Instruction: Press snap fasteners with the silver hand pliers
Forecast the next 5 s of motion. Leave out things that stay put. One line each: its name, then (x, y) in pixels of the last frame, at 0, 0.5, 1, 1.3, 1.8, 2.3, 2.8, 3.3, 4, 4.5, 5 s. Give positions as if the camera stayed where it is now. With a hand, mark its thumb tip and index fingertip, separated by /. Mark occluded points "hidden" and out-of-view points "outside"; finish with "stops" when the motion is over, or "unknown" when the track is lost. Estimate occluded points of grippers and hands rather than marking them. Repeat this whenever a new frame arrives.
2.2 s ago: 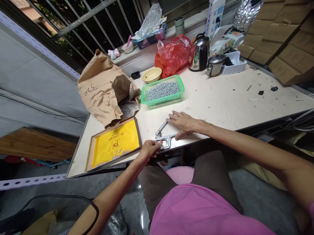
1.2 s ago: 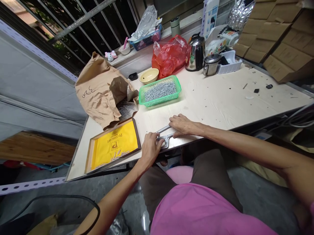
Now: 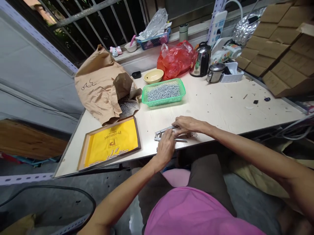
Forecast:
silver hand pliers: (166, 131) (161, 137) (166, 131) (162, 143) (163, 142) (165, 138) (166, 135) (166, 137) (166, 137) (171, 134) (173, 134)
left hand: (175, 140)/(176, 133) (178, 144)/(183, 140) (179, 147)/(183, 143) (150, 145)/(154, 142) (111, 155)/(113, 156) (137, 144)/(137, 145) (163, 139)/(159, 144) (166, 145)/(158, 149) (164, 144)/(159, 150) (172, 139)/(173, 130) (174, 138)/(174, 132)
right hand: (175, 135)/(175, 129) (165, 131)/(166, 132) (144, 146)/(147, 148) (138, 101)/(139, 101) (162, 130)/(160, 127) (176, 139)/(177, 141) (180, 135)/(179, 138) (176, 138)/(173, 128) (175, 139)/(175, 129) (176, 138)/(175, 130) (177, 136)/(178, 133)

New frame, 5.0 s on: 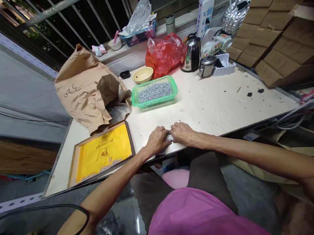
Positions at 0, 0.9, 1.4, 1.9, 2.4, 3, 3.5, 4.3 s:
silver hand pliers: (169, 137) (159, 142) (164, 134) (159, 144) (157, 138) (158, 138) (160, 137) (161, 138)
left hand: (170, 142)/(170, 134) (176, 149)/(180, 143) (188, 162)/(182, 148) (146, 147)/(146, 145) (107, 160)/(108, 161) (103, 158)/(105, 159) (158, 142)/(156, 145) (160, 144)/(155, 150)
right hand: (173, 139)/(174, 135) (167, 125)/(169, 125) (150, 155)/(152, 156) (149, 106)/(149, 100) (168, 140)/(166, 139) (172, 139)/(170, 139) (172, 136)/(171, 137) (171, 137)/(170, 135)

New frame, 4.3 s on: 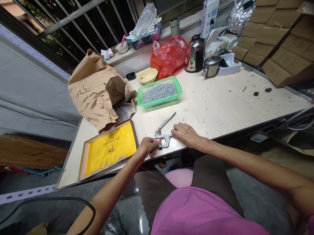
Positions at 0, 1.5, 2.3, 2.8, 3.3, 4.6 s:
silver hand pliers: (165, 136) (172, 133) (163, 135) (159, 145) (157, 139) (160, 139)
left hand: (164, 142)/(159, 147) (173, 139)/(171, 130) (178, 143)/(179, 135) (185, 148)/(184, 139) (190, 153)/(186, 146) (160, 145)/(160, 145)
right hand: (175, 136)/(174, 134) (177, 138)/(176, 130) (174, 128)/(172, 124) (159, 142)/(160, 142) (160, 150)/(160, 154) (168, 123)/(166, 124)

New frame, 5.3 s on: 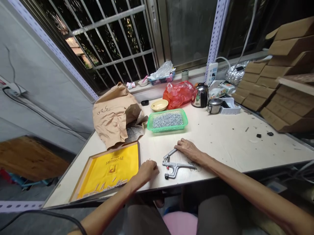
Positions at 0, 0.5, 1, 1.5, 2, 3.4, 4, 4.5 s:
silver hand pliers: (174, 164) (172, 163) (171, 170) (160, 173) (160, 173) (172, 165) (179, 164) (179, 164)
shallow yellow cardboard tray: (109, 170) (109, 170) (109, 170) (114, 173) (113, 168) (120, 168) (123, 168) (124, 173)
left hand: (156, 171)/(156, 172) (155, 140)/(156, 142) (106, 166)/(102, 160) (73, 192)/(77, 191) (75, 189)/(78, 190) (134, 157)/(136, 158) (117, 157)/(120, 156) (96, 179)/(98, 178)
right hand: (179, 148)/(177, 150) (185, 167)/(179, 160) (189, 168)/(186, 160) (142, 170)/(145, 160) (146, 166)/(143, 162) (184, 169)/(182, 168) (148, 166)/(152, 156) (146, 177)/(147, 167)

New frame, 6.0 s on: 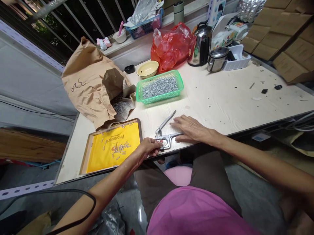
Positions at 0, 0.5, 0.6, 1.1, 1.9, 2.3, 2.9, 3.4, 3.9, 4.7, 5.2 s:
silver hand pliers: (166, 136) (166, 138) (166, 138) (168, 137) (175, 131) (175, 129) (163, 139) (164, 138) (167, 135) (168, 131) (167, 132)
left hand: (166, 145)/(161, 148) (168, 146)/(162, 151) (167, 146)/(162, 151) (166, 143)/(164, 142) (175, 134)/(172, 131) (176, 137)/(172, 128) (126, 148)/(129, 147) (124, 144)/(126, 145) (161, 139)/(157, 141) (151, 141)/(149, 143) (154, 142)/(153, 143)
right hand: (176, 139)/(172, 127) (178, 140)/(167, 124) (178, 139)/(167, 125) (177, 138)/(170, 128) (178, 132)/(178, 129) (177, 133)/(174, 128) (172, 143)/(166, 138) (174, 140)/(168, 135) (178, 132)/(175, 132) (158, 148)/(157, 148) (152, 99)/(146, 96)

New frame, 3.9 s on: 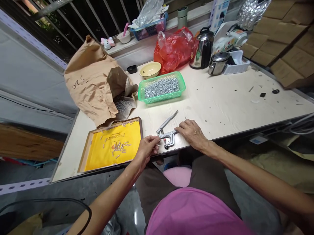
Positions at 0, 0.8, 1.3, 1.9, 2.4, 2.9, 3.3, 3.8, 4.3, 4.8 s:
silver hand pliers: (168, 134) (169, 130) (169, 130) (172, 131) (171, 131) (170, 130) (171, 131) (170, 132) (170, 132) (176, 126)
left hand: (163, 137)/(159, 139) (153, 138)/(150, 140) (157, 139)/(155, 141) (172, 137)/(168, 141) (170, 139)/(166, 143) (167, 137)/(163, 141) (171, 140)/(164, 144) (172, 141)/(165, 145) (169, 141)/(165, 146) (178, 134)/(177, 123)
right hand: (180, 131)/(176, 131) (160, 146)/(158, 146) (156, 97)/(150, 94) (187, 128)/(183, 126) (184, 127)/(184, 130) (184, 128)/(182, 131) (184, 129)/(182, 131) (179, 132)/(170, 115) (179, 132)/(177, 124) (180, 133)/(178, 124)

